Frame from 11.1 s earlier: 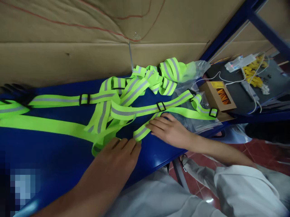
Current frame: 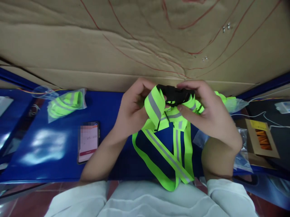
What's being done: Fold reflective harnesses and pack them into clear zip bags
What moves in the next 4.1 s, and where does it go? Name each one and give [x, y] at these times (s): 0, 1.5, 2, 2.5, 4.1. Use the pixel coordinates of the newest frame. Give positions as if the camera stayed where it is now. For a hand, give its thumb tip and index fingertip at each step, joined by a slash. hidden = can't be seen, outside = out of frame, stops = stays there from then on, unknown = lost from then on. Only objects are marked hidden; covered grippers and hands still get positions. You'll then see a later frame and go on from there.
neon green reflective harness with black buckle: [169, 124] [171, 126] [172, 115] [178, 113] [159, 136]
left hand: [166, 104]/[160, 98] [163, 124]/[176, 97] [178, 132]/[182, 103] [191, 143]/[189, 126] [127, 173]/[125, 164]
right hand: [180, 109]/[178, 87] [184, 104]/[175, 99] [174, 86]/[174, 74] unknown

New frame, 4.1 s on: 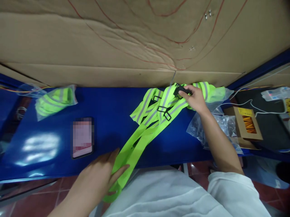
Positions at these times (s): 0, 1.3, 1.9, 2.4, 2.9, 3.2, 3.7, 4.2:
neon green reflective harness with black buckle: [152, 127] [169, 136] [174, 142] [169, 143] stops
left hand: [122, 162]/[121, 155] [159, 153]/[162, 147] [182, 155]/[192, 143] [180, 152]/[183, 146] [179, 151]/[185, 146] [181, 161]/[187, 152] [182, 158]/[186, 150] [179, 156]/[184, 151]
right hand: [179, 92]/[180, 92] [181, 108]/[182, 104] [173, 110]/[172, 107] [171, 118]/[166, 118] [170, 124]/[167, 113] [169, 125]/[167, 118] [173, 123]/[167, 121] [169, 130]/[167, 120]

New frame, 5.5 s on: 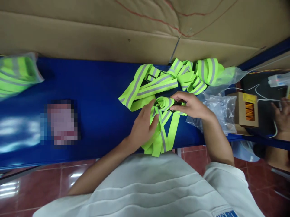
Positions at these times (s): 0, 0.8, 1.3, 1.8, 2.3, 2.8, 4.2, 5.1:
neon green reflective harness with black buckle: [162, 122] [170, 120] [176, 119] [165, 119] [155, 122] [159, 122] [162, 121] [160, 116]
left hand: [159, 116]/[157, 100] [174, 121]/[173, 106] [178, 132]/[179, 130] [173, 124]/[172, 127] [159, 108]/[168, 114] [171, 125]/[170, 125] [165, 127]/[164, 116] [164, 118]/[167, 118]
right hand: [170, 110]/[172, 104] [178, 112]/[175, 104] [183, 111]/[181, 107] [170, 105]/[164, 99] [161, 121]/[150, 109] [163, 121]/[161, 116] [167, 115]/[162, 98] [164, 111]/[163, 102]

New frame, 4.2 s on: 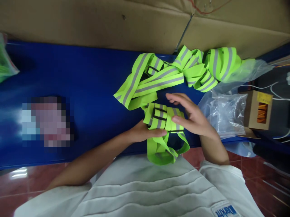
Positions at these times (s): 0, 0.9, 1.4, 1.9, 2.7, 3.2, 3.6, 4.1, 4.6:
neon green reflective harness with black buckle: [164, 125] [162, 118] [169, 114] [171, 114] [157, 118] [155, 114] [162, 117] [160, 115] [169, 110]
left hand: [167, 132]/[167, 117] [167, 121]/[170, 119] [168, 117]/[167, 115] [170, 122]/[168, 119] [171, 127]/[171, 127] [164, 110]/[165, 106] [171, 125]/[171, 118] [168, 123]/[169, 113] [167, 132]/[168, 122]
right hand: [171, 119]/[166, 98] [167, 113]/[167, 104] [174, 113]/[181, 100] [174, 114]/[181, 99] [167, 119]/[162, 113] [168, 120]/[157, 112] [167, 124]/[163, 108] [166, 119]/[162, 105] [172, 114]/[176, 96]

